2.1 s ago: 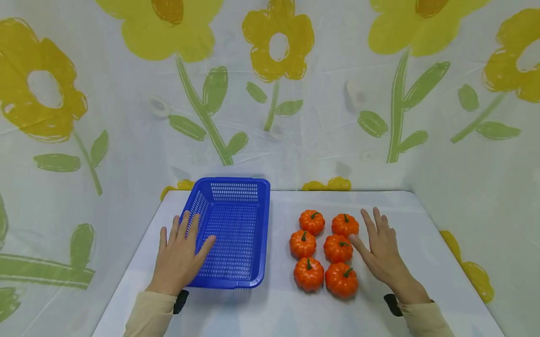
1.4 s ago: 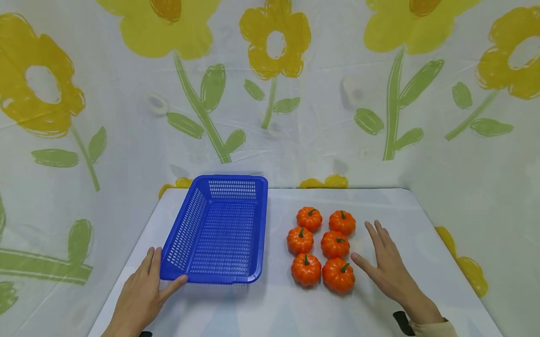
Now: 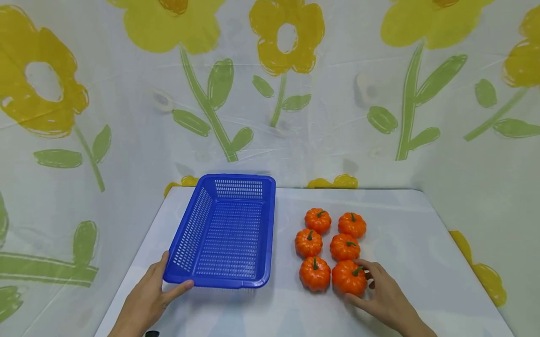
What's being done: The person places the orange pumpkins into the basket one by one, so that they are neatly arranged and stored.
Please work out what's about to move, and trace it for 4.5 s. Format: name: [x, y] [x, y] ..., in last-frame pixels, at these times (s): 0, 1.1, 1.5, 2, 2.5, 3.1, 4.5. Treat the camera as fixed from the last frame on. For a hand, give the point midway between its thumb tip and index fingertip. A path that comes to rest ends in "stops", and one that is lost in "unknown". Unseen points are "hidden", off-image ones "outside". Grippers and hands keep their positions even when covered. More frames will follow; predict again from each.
orange pumpkin: [349, 279] [266, 229] [242, 225] [216, 223] [203, 235] [202, 252] [206, 252]
right hand: [347, 280] [265, 231] [240, 225] [214, 225] [199, 236] [201, 254] [208, 239]

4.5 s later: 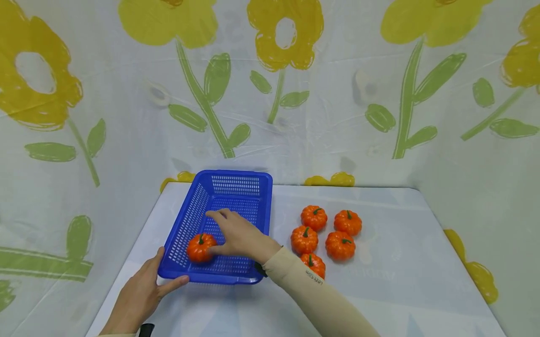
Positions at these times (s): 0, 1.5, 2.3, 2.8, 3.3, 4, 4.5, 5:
orange pumpkin: [312, 267] [312, 267] [308, 267] [304, 267] [288, 249] [242, 230] [231, 239] [233, 250]
right hand: [203, 234] [307, 272] [308, 273] [305, 273] [292, 255] [244, 233] [231, 241] [232, 251]

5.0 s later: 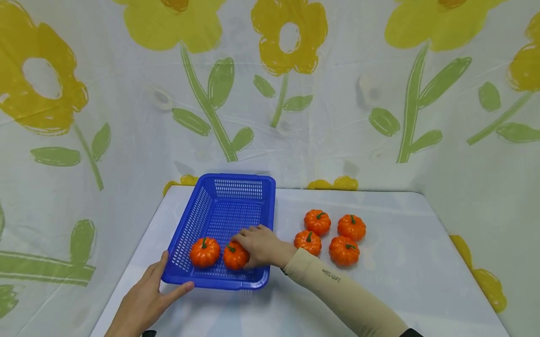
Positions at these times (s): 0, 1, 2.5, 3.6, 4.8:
orange pumpkin: [344, 251] [344, 251] hidden [343, 251] [304, 234]
right hand: [235, 256] [233, 259] [314, 236] [342, 252] [301, 235]

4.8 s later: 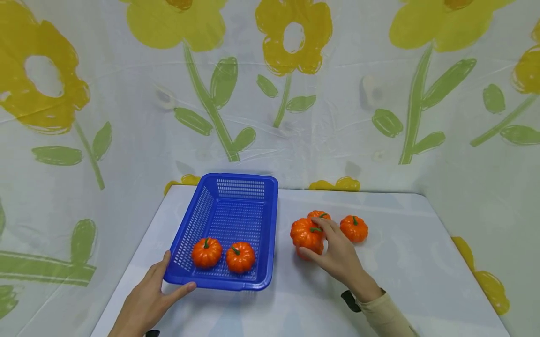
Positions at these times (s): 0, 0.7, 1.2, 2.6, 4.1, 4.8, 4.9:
orange pumpkin: [307, 235] [251, 211] [223, 194] [217, 219] [219, 226] stops
right hand: [304, 236] [246, 212] [219, 195] [212, 219] [213, 222] [209, 216] [209, 217]

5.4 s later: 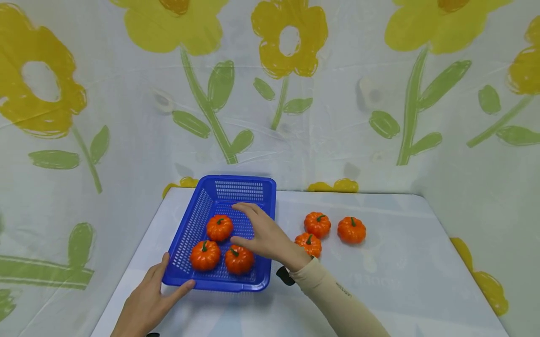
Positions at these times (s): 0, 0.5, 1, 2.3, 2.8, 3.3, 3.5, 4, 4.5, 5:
orange pumpkin: [309, 245] [309, 245] [309, 245] [304, 248] [299, 239] [286, 224] [275, 221] [253, 222] [243, 226] [243, 230]
right hand: [229, 223] [271, 233] [298, 246] [302, 249] [298, 242] [286, 226] [275, 223] [250, 224] [239, 228] [240, 231]

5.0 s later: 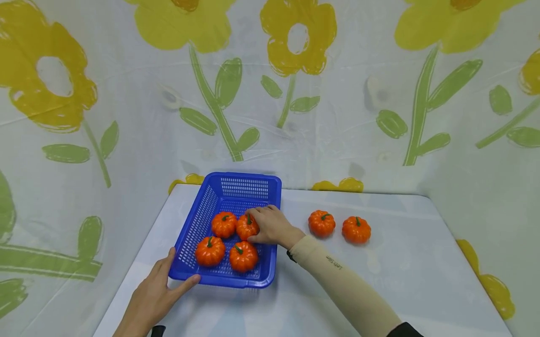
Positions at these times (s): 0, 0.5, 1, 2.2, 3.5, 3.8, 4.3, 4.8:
right hand: [244, 228] [245, 229] [245, 227] [260, 216] [321, 220] stops

